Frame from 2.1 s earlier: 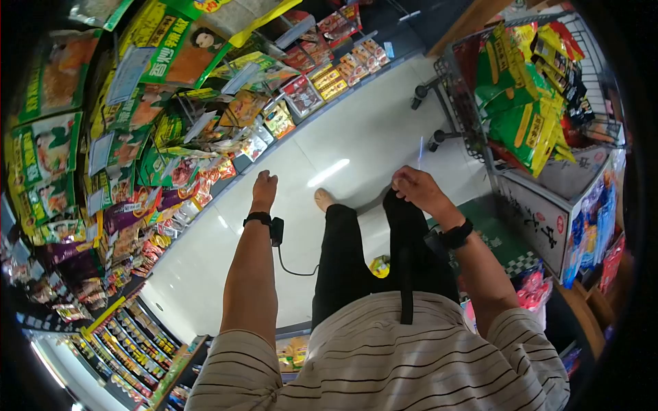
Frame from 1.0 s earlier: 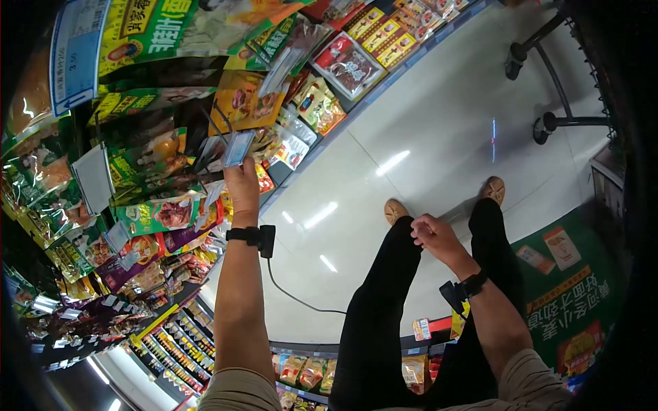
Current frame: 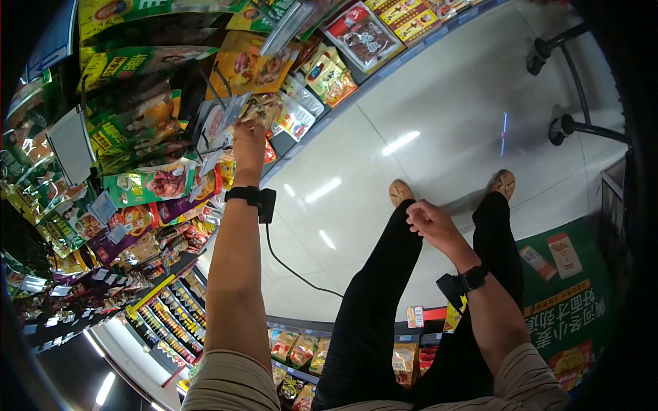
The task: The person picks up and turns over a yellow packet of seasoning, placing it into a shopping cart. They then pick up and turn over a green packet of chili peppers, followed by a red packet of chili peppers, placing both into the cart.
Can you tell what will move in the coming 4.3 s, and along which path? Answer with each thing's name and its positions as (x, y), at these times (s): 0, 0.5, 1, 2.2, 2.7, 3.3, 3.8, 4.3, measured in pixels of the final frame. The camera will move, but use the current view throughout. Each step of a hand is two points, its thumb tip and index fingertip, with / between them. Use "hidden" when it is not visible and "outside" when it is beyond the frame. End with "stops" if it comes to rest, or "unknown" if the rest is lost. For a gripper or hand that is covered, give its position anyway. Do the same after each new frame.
left hand: (257, 124)/(239, 116) (258, 125)/(245, 120) (263, 133)/(234, 118) (318, 327)/(321, 307) (331, 343)/(339, 339) (168, 260)/(173, 244) (128, 204)/(112, 183) (119, 167)/(116, 149)

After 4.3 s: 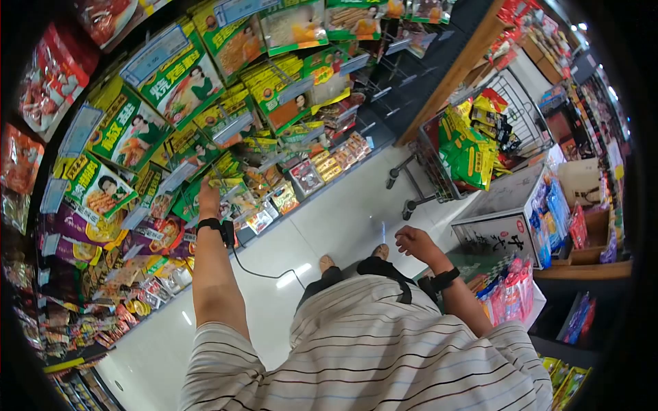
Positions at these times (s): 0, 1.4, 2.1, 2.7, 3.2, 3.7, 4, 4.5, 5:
left hand: (215, 186)/(206, 177) (256, 193)/(248, 181) (325, 86)/(300, 81) (319, 89)/(291, 86) (334, 94)/(308, 90) (326, 118)/(302, 112) (311, 135)/(293, 130) (318, 147)/(300, 140) (311, 154)/(302, 152)
right hand: (400, 238)/(397, 238) (408, 221)/(404, 224) (470, 176)/(466, 177) (467, 177)/(464, 176) (462, 191)/(462, 189) (454, 191)/(456, 186) (452, 193)/(454, 186) (451, 192)/(451, 192) (440, 187)/(439, 184)

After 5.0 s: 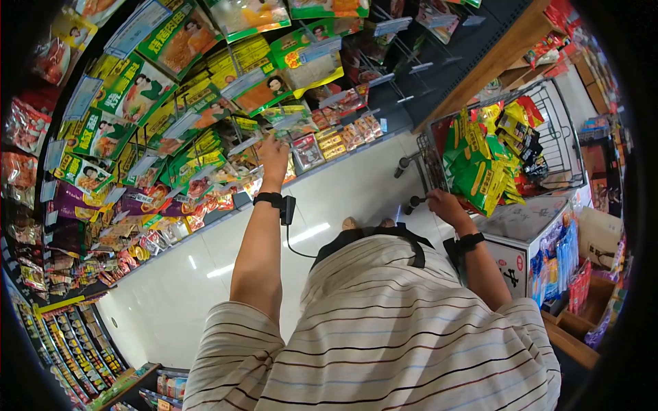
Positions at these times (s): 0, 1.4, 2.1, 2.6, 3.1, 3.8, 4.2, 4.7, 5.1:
green and yellow bay leaf packet: (291, 121) (293, 126) (293, 137) (305, 152) (336, 169) (366, 176) (348, 179) (324, 189) (340, 206)
left hand: (285, 142)/(278, 137) (289, 285)/(291, 285) (289, 284)/(293, 284) (289, 269)/(291, 269) (309, 196)/(313, 196) (309, 146)/(302, 142) (335, 178)/(331, 171) (321, 196)/(318, 197) (335, 203)/(331, 205)
right hand: (427, 202)/(429, 197) (304, 117)/(303, 116) (307, 118)/(305, 120) (318, 129)/(319, 132) (360, 147)/(355, 150) (391, 170)/(388, 175) (372, 168)/(371, 172) (361, 114)/(359, 109) (344, 99)/(343, 94)

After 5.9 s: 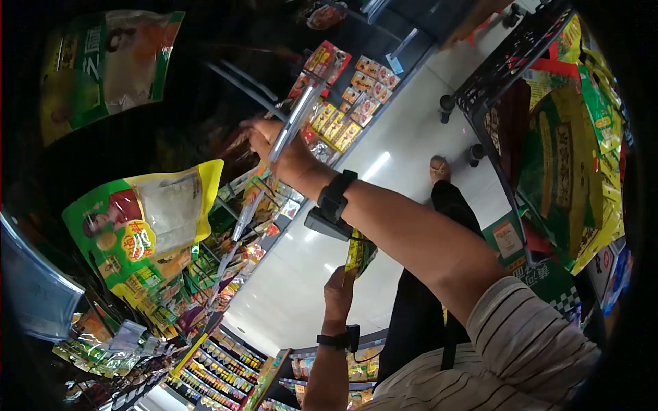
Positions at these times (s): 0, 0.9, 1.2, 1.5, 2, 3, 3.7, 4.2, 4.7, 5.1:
green and yellow bay leaf packet: (360, 254) (341, 267) (344, 268) (349, 268) (355, 277) (347, 343) outside hidden hidden (616, 127)
bunch of green and yellow bay leaf packets: hidden (227, 193) (226, 201) (229, 198) (242, 244) (337, 342) outside hidden hidden hidden
left hand: (354, 271)/(353, 269) (336, 288)/(336, 287) (340, 289)/(340, 287) (345, 288)/(345, 287) (350, 293)/(350, 293) (312, 360)/(309, 354) outside unknown
right hand: (252, 131)/(241, 125) (223, 200)/(215, 162) (215, 199)/(203, 176) (225, 191)/(220, 180) (251, 239)/(247, 224) (351, 332)/(345, 317) unknown

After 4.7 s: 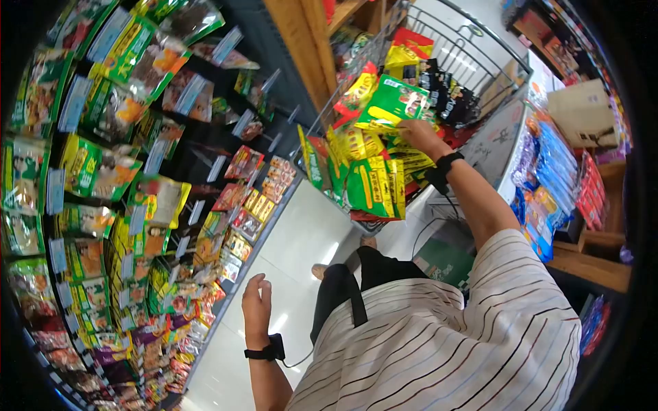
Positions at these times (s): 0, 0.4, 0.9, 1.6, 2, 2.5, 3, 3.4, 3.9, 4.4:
green and yellow seasoning packet: hidden hidden hidden hidden hidden hidden hidden hidden (205, 212) (206, 225)
left hand: (267, 283)/(261, 275) (248, 284)/(244, 279) (206, 240)/(196, 233) (176, 221)/(171, 215) (177, 207)/(172, 207) (186, 192)/(180, 187) (182, 192)/(175, 188) (188, 197)/(182, 189) (199, 208)/(196, 208) (214, 225)/(211, 227)
right hand: (401, 132)/(399, 127) (405, 140)/(402, 125) (328, 256)/(328, 254) (318, 251)/(315, 250) (309, 251)/(308, 251) (310, 248)/(308, 250) (309, 246)/(308, 249) (310, 250)/(310, 253) (316, 260)/(317, 264) (326, 268)/(325, 271)

